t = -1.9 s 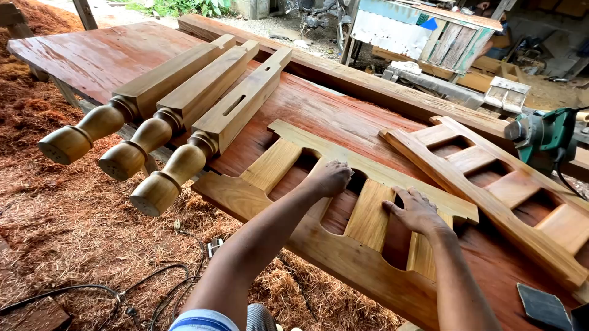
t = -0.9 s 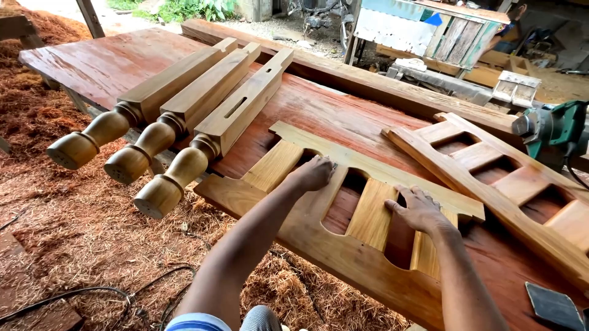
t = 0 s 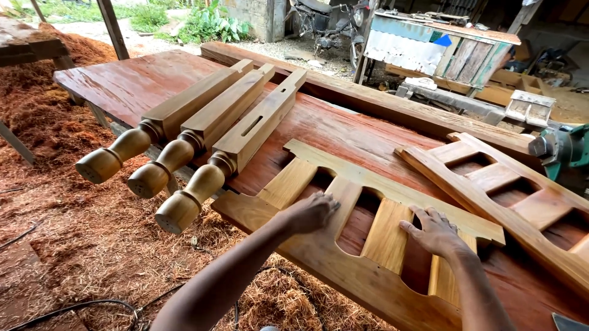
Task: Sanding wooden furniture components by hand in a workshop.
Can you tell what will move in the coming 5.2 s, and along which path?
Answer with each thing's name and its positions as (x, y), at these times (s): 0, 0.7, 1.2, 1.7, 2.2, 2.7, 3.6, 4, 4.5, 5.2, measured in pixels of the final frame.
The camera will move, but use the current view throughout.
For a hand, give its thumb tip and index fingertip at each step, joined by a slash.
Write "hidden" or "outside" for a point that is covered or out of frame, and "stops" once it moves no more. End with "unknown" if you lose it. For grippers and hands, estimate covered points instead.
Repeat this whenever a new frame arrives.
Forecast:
left hand: (325, 211)/(334, 204) (319, 231)/(330, 219) (336, 201)/(338, 197) (329, 222)/(334, 215) (332, 220)/(337, 214) (347, 196)/(350, 195) (352, 188)/(354, 187) (331, 219)/(335, 215) (326, 212)/(334, 208) (308, 235)/(322, 223)

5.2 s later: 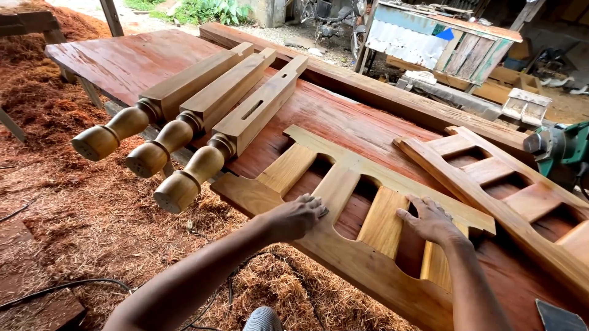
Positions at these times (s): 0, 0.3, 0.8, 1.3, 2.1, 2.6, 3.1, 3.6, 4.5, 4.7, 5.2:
smaller pinkish slatted wooden panel: (506, 188) (506, 188) (506, 188) (506, 188) (506, 188) (506, 188) (506, 188) (506, 188) (507, 186) (504, 185) (486, 172)
small folded piece of sandpaper: hidden (320, 216) (302, 196) (281, 183) (278, 189) (276, 189) (277, 190) (277, 192) (278, 194) (279, 194) (283, 201)
left hand: (308, 218)/(322, 207) (314, 226)/(323, 208) (298, 209)/(305, 195) (278, 192)/(281, 179) (278, 195)/(279, 185) (276, 200)/(278, 187) (275, 204)/(278, 188) (274, 203)/(277, 189) (271, 209)/(275, 191) (272, 207)/(274, 191) (274, 206)/(277, 196)
right hand: (398, 212)/(410, 194) (364, 203)/(368, 186) (334, 216)/(349, 193) (330, 277)/(335, 241) (325, 279)/(325, 231) (331, 281)/(332, 237) (333, 284)/(332, 238) (490, 302)/(503, 274) (448, 183)/(468, 181) (441, 179)/(465, 179) (428, 171)/(450, 172)

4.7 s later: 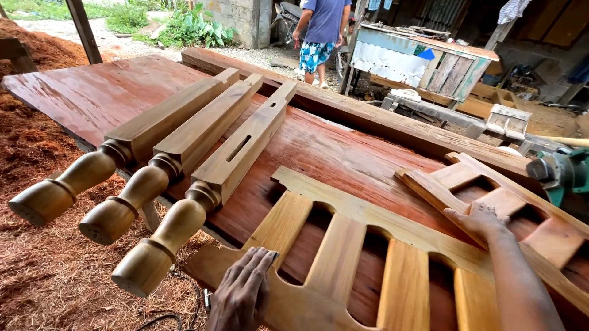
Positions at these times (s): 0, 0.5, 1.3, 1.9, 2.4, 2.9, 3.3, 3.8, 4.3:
smaller pinkish slatted wooden panel: (517, 221) (497, 206) (484, 215) (420, 183) (413, 187) (415, 186) (404, 173) (400, 159) (400, 159)
left hand: (264, 274)/(266, 252) (266, 267)/(269, 254) (260, 266)/(263, 254) (261, 262)/(264, 251) (256, 262)/(259, 247) (255, 267)/(258, 252) (256, 266)/(260, 253) (257, 269)/(260, 253) (262, 270)/(264, 253)
right hand: (446, 212)/(471, 211) (431, 203)/(454, 203) (420, 217)/(443, 222) (356, 174)/(371, 190) (465, 233)/(492, 209) (481, 261)/(512, 249) (463, 236)/(488, 223) (430, 225)/(452, 205) outside

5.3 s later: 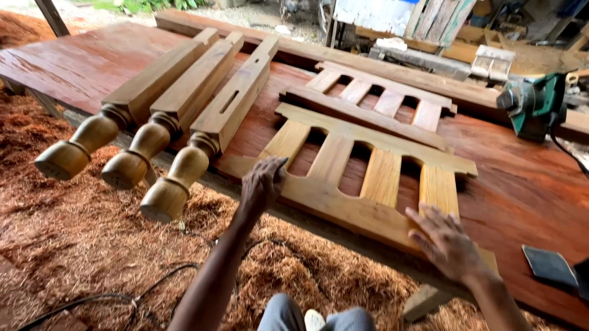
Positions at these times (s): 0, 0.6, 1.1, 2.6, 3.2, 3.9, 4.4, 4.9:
small folded piece of sandpaper: (282, 164) hidden hidden (381, 153) (375, 204) (383, 153) (374, 201) (382, 156)
left hand: (279, 166)/(280, 158) (333, 214)/(336, 196) (334, 228)/(341, 203) (382, 162)/(382, 156) (374, 212)/(373, 199) (380, 166)/(381, 163) (368, 210)/(372, 197) (378, 168)/(379, 166)
right hand: (410, 240)/(412, 208) (422, 203)/(437, 188) (409, 174)/(430, 163) (407, 169)/(422, 156) (414, 171)/(428, 159) (411, 172)/(428, 158) (413, 172)/(428, 159) (416, 170)/(427, 160)

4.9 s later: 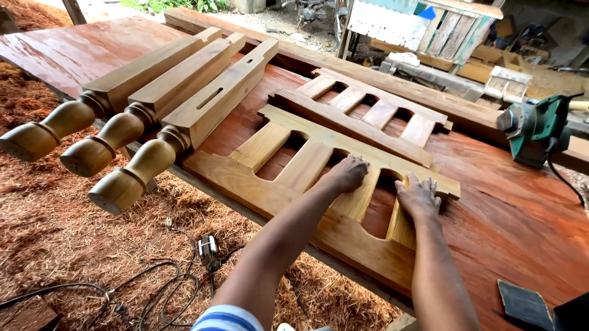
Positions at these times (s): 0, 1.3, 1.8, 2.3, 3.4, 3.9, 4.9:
small folded piece of sandpaper: (364, 164) (368, 167) (351, 216) (376, 166) (381, 171) (360, 221) (369, 220)
left hand: (359, 176)/(360, 175) (363, 178)/(364, 170) (347, 223)/(349, 209) (373, 177)/(374, 172) (377, 180)/(378, 176) (357, 233)/(364, 216) (367, 235)/(369, 226)
right hand: (397, 182)/(411, 172) (395, 188)/(410, 173) (395, 188)/(408, 173) (404, 185)/(413, 175) stops

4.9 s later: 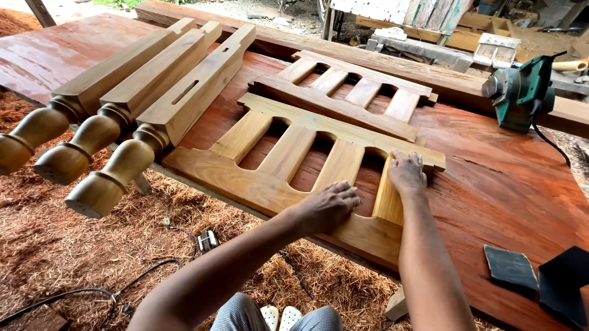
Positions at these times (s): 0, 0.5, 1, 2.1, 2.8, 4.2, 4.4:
small folded piece of sandpaper: (354, 196) (369, 150) (345, 205) (341, 204) (359, 158) (332, 198) hidden
left hand: (353, 211)/(355, 202) (366, 158)/(371, 151) (336, 212)/(348, 203) (337, 211)/(342, 204) (351, 165)/(356, 161) (322, 207)/(332, 191) (329, 188)/(338, 171)

